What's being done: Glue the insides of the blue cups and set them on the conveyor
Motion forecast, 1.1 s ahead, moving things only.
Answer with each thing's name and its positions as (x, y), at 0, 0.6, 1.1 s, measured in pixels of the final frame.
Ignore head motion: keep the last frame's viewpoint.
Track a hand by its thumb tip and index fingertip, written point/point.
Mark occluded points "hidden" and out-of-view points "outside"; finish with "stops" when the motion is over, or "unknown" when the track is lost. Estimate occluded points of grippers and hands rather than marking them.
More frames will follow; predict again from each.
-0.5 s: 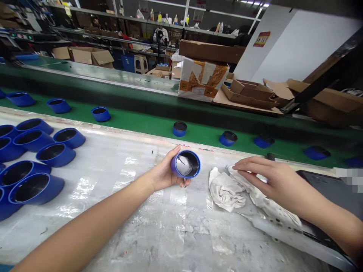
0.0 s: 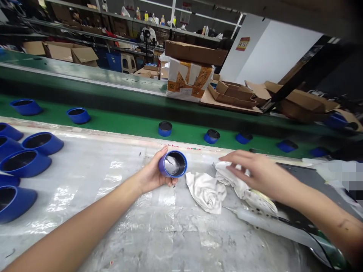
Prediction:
crumpled white cloth: (230, 176) (213, 172) hidden
right hand: (230, 166)/(221, 165) (219, 164)/(216, 166) unknown

